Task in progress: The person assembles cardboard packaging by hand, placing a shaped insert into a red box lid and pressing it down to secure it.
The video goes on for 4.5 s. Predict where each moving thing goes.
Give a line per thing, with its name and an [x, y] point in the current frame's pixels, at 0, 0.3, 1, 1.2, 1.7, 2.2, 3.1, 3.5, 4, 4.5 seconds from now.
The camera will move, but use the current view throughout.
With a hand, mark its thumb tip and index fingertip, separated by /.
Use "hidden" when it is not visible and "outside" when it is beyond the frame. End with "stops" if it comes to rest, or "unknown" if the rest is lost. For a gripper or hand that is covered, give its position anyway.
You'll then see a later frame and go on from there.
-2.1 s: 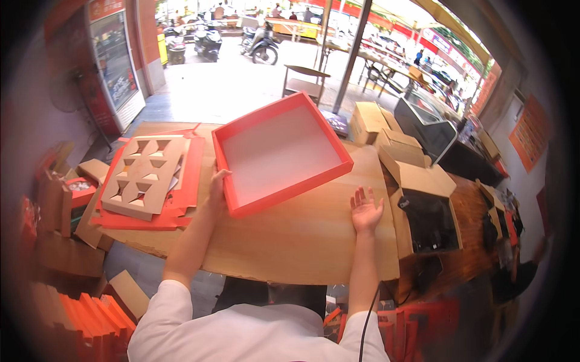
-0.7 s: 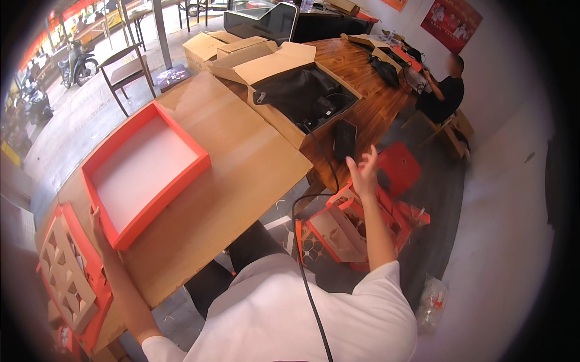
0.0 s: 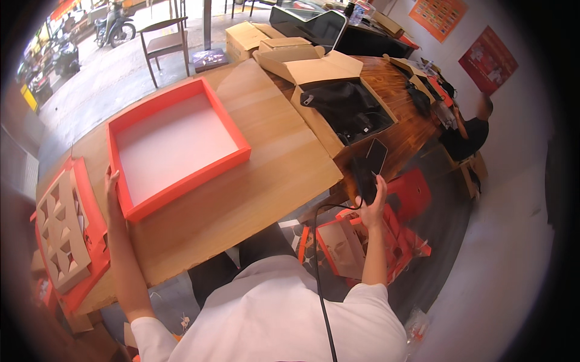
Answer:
red box tray with white interior: [177, 148] [179, 146] [184, 142] [172, 147] [167, 135] [168, 141] [170, 134] [171, 135] [175, 136] [172, 131]
left hand: [115, 171]/[115, 162] [119, 171]/[114, 161] [138, 159]/[130, 148] [135, 162]/[123, 151] [134, 163]/[123, 152] [117, 176]/[116, 158] [109, 180]/[98, 162] [104, 178]/[108, 166] [116, 177]/[110, 162] [122, 177]/[110, 161]
right hand: [361, 196]/[379, 175] [359, 196]/[372, 172] [269, 257]/[264, 257] [232, 148]/[237, 125] [238, 109]/[228, 102] [233, 119]/[225, 114] [230, 108]/[233, 104] [220, 122]/[221, 107] [219, 126]/[221, 108] [227, 126]/[227, 110]

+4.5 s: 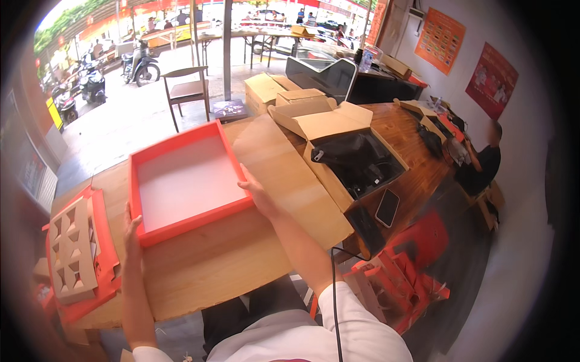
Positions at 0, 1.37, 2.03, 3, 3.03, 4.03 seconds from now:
red box tray with white interior: [188, 182] [182, 189] [183, 190] [179, 187] stops
left hand: [139, 217]/[128, 201] [126, 213]/[117, 204] unknown

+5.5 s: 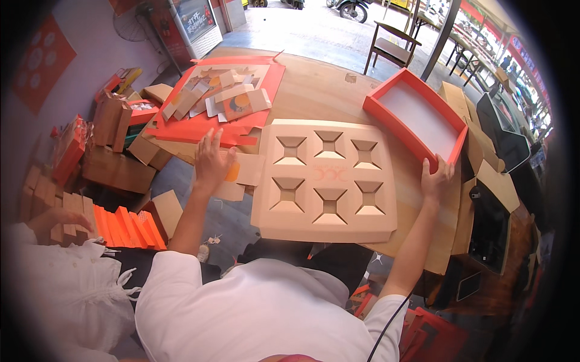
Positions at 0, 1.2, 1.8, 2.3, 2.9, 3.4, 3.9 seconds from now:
flat red illustrated box lid sheet: [219, 100] [219, 100] [219, 100] [219, 100] [219, 100] [214, 107] [210, 112]
bunch of small flat printed cartons: [217, 95] [215, 102] [213, 99] [224, 95] [244, 88] [231, 88] [233, 84]
small flat carton with moon print: [234, 174] [258, 108] [258, 108] [258, 108] [288, 90] [279, 90] [295, 92]
left hand: [232, 146]/[221, 128] [210, 92]/[198, 101] [208, 90]/[190, 93] [225, 83]/[208, 88] [256, 93]/[246, 84] [218, 155]/[214, 126] [188, 164]/[188, 140]
right hand: [427, 160]/[439, 154] [429, 164]/[441, 156] [330, 159]/[335, 125] [261, 138]/[268, 117] [256, 121]/[264, 101] [236, 123]/[234, 107] [240, 110]/[244, 96]

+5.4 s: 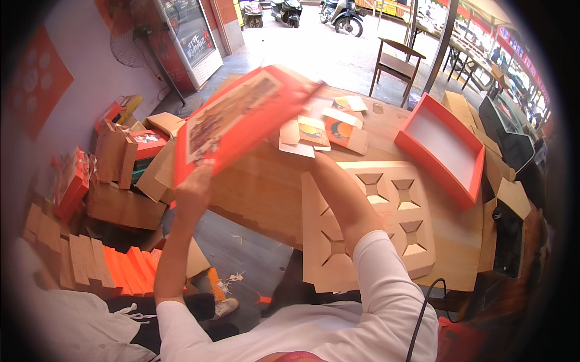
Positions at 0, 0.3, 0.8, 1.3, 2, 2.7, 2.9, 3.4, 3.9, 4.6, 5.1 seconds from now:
tan six-pocket cardboard insert: [370, 223] [370, 223] [370, 223] [370, 223] [370, 223] [370, 223] [368, 223] [374, 213] [384, 188] [380, 213] [373, 224]
flat red illustrated box lid sheet: [237, 119] [257, 118] [256, 127] [247, 119] stops
bunch of small flat printed cartons: [310, 129] [311, 155] stops
left hand: [205, 174]/[211, 159] [224, 158]/[237, 147] [232, 179]/[240, 166] [204, 168]/[212, 155] [279, 222]/[281, 202] [297, 254]/[283, 230] [306, 261]/[291, 236] [326, 257]/[317, 232] [345, 134]/[348, 134] [350, 162]/[352, 160] [347, 162]/[344, 145]
right hand: [276, 132]/[281, 129] [253, 154]/[260, 153] [321, 134]/[324, 127] [310, 138]/[309, 121] [433, 184]/[432, 166] [423, 201]/[428, 193] [418, 203]/[424, 192] [431, 196]/[431, 181] [445, 194]/[442, 185] [431, 209]/[430, 220] [431, 207]/[436, 226]

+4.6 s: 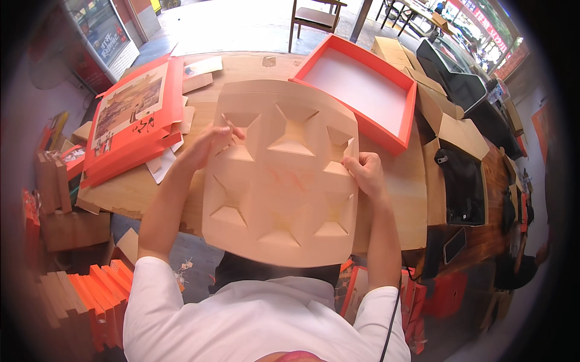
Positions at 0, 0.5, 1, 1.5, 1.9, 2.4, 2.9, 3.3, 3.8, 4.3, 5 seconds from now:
tan six-pocket cardboard insert: [283, 175] [280, 188] [285, 213] [287, 218] [291, 217] [287, 216] [278, 208] [284, 213] stops
left hand: [225, 130]/[235, 125] [229, 129]/[227, 111] [239, 138]/[239, 137] [228, 131]/[244, 140] [234, 146]/[246, 142] [239, 144]/[241, 139] [227, 130]/[232, 125] [223, 126]/[240, 128] [224, 130]/[247, 129] [223, 127]/[248, 133] [227, 135]/[241, 131]
right hand: [345, 160]/[347, 172] [345, 157]/[358, 177] [329, 166]/[339, 145] [324, 179]/[329, 154] [333, 175]/[341, 155] [341, 163]/[341, 152] [361, 148]/[354, 131] [363, 144]/[355, 136] [362, 142]/[349, 140] [365, 143]/[355, 149] [360, 140]/[354, 142]

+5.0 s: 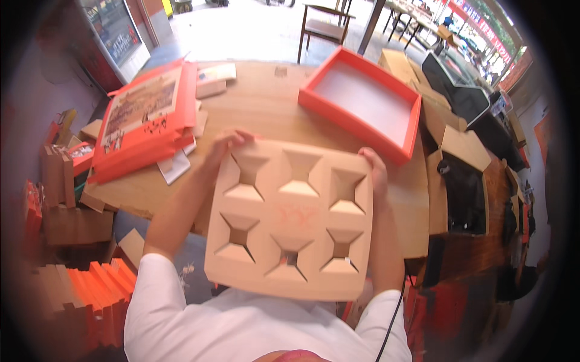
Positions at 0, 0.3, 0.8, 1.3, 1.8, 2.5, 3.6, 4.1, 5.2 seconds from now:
tan six-pocket cardboard insert: [292, 217] [287, 215] [282, 202] [282, 204] [286, 180] [292, 184] [268, 154] [274, 147] [325, 139]
left hand: [239, 140]/[254, 137] [237, 134]/[250, 132] [224, 127]/[235, 123] [224, 125]/[235, 122] [212, 116]/[222, 112] [249, 254]/[255, 222] [238, 220]/[238, 194] [245, 214]/[249, 192] [204, 219]/[203, 168]
right hand: [367, 150]/[361, 152] [369, 149]/[363, 150] [368, 153]/[363, 135] [355, 153]/[355, 138] [345, 163]/[343, 142] [345, 159]/[342, 141] [323, 198]/[334, 150] [353, 164]/[377, 129] [364, 159]/[368, 146]

